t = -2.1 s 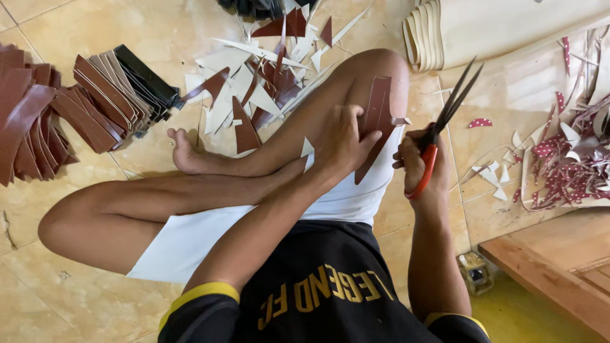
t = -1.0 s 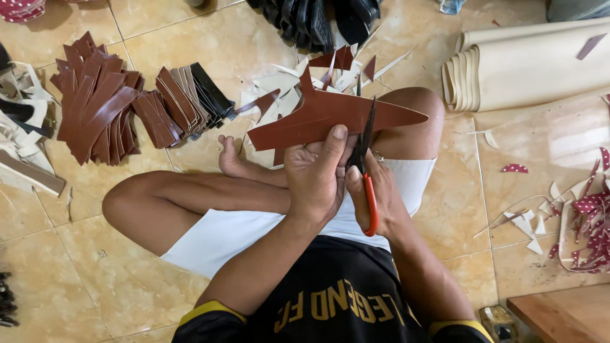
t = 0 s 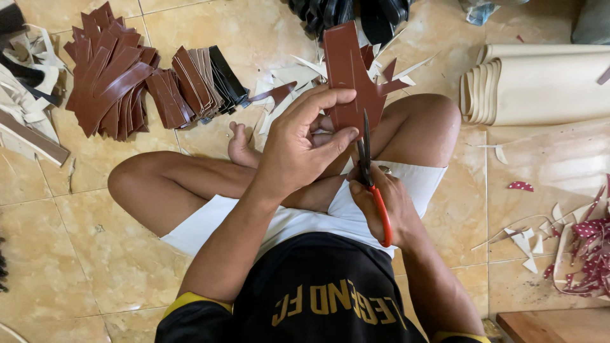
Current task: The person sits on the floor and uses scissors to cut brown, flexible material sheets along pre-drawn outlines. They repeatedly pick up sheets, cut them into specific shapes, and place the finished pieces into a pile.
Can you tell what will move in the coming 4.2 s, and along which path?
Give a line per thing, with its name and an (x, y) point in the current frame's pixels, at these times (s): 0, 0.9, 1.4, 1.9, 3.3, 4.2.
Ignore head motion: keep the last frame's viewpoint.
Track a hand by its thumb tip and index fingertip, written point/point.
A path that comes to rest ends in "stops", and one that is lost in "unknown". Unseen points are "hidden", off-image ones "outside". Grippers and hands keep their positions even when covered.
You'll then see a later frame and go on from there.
small brown leather strip piece: (351, 81) (347, 93) (357, 119) (348, 143) (340, 84) (344, 108)
left hand: (352, 131)/(351, 95) (347, 126)/(344, 85) (354, 137)/(351, 98) (343, 135)/(333, 86) (338, 141)/(334, 104) (338, 128)/(332, 81)
right hand: (355, 185)/(356, 178) (357, 193)/(355, 200) (357, 179)/(355, 198) (355, 186)/(357, 200) (347, 183)/(345, 188) (346, 183)/(347, 189)

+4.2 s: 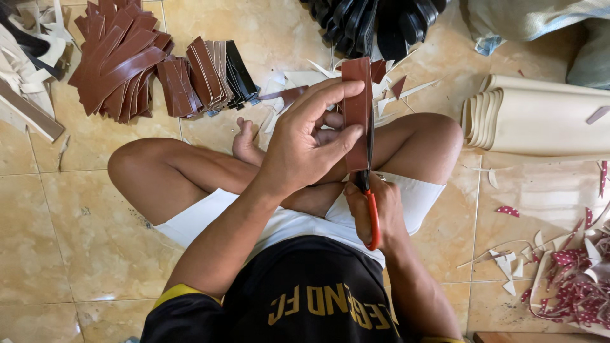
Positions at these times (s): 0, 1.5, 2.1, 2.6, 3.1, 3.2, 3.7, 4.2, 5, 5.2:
red-handled scissors: (367, 176) (389, 191) (389, 198) (388, 202) (380, 197) (399, 192) (530, 239) (399, 282) (405, 259) (403, 262)
small brown leather strip piece: (356, 112) (133, 62) (173, 77) stops
large brown sheet with drawn outlines: hidden outside outside outside outside outside (443, 178) (422, 154) (426, 171) (417, 173)
left hand: (359, 130)/(360, 84) (118, 68)/(79, 36) (194, 68)/(181, 48) outside unknown
right hand: (352, 186)/(351, 192) (383, 192)/(374, 204) (381, 202)/(371, 210) (379, 181)/(361, 182) (400, 191)/(373, 186) (414, 204)/(381, 191) (491, 224)/(494, 222) (393, 287)/(393, 292) (401, 270)/(384, 275) (402, 277)/(385, 282)

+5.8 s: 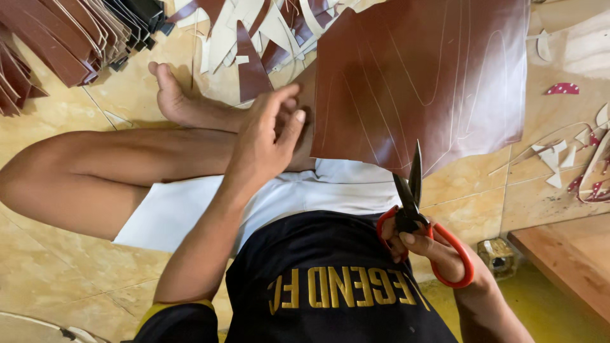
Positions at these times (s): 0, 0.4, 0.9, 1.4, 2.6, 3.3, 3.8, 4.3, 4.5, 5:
red-handled scissors: (412, 217) (411, 209) (411, 209) (416, 225) (401, 201) (396, 179) (398, 172) (389, 160) (381, 152) (406, 172)
large brown sheet with drawn outlines: (419, 81) (400, 76) (404, 81) (395, 92) (398, 110) (404, 121) (408, 130) (403, 130) (439, 103) (434, 127)
tapered brown piece with drawn outline: hidden hidden hidden hidden hidden hidden hidden hidden (363, 177) outside
left hand: (301, 116)/(298, 89) (348, 129)/(344, 93) (343, 134)/(336, 99) (343, 152)/(337, 118) (350, 180)/(345, 147) (362, 161)/(355, 112) (370, 146)/(363, 92) (369, 153)/(361, 101) (358, 153)/(347, 98) (155, 104)/(118, 60)
right hand: (405, 237)/(391, 241) (399, 218)/(391, 225) (399, 222)/(402, 228) (404, 236)/(414, 246) (389, 215)/(401, 216) (394, 214)/(387, 167) (384, 204)/(378, 177) (373, 190)/(379, 180) (370, 178)/(380, 176) (386, 177)/(383, 189)

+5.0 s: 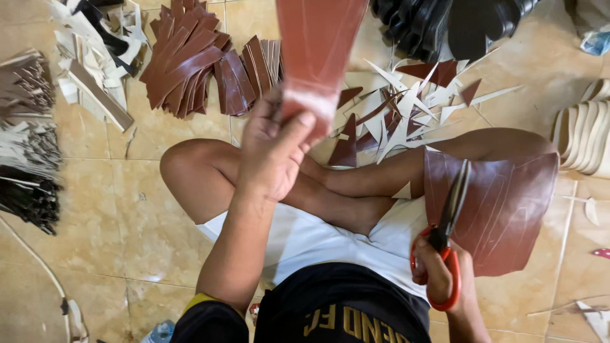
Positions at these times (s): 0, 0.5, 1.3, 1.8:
red-handled scissors: (440, 236) (407, 215) (486, 187) (388, 223)
tapered brown piece with drawn outline: (317, 48) (368, 146) (426, 116) (354, 77)
left hand: (301, 114)/(289, 82) (353, 195)/(359, 135) (373, 205)/(346, 139) (337, 138)/(318, 75)
right hand: (422, 235)/(415, 246) (393, 218)/(386, 222) (430, 188)/(428, 172) (369, 226)/(370, 228)

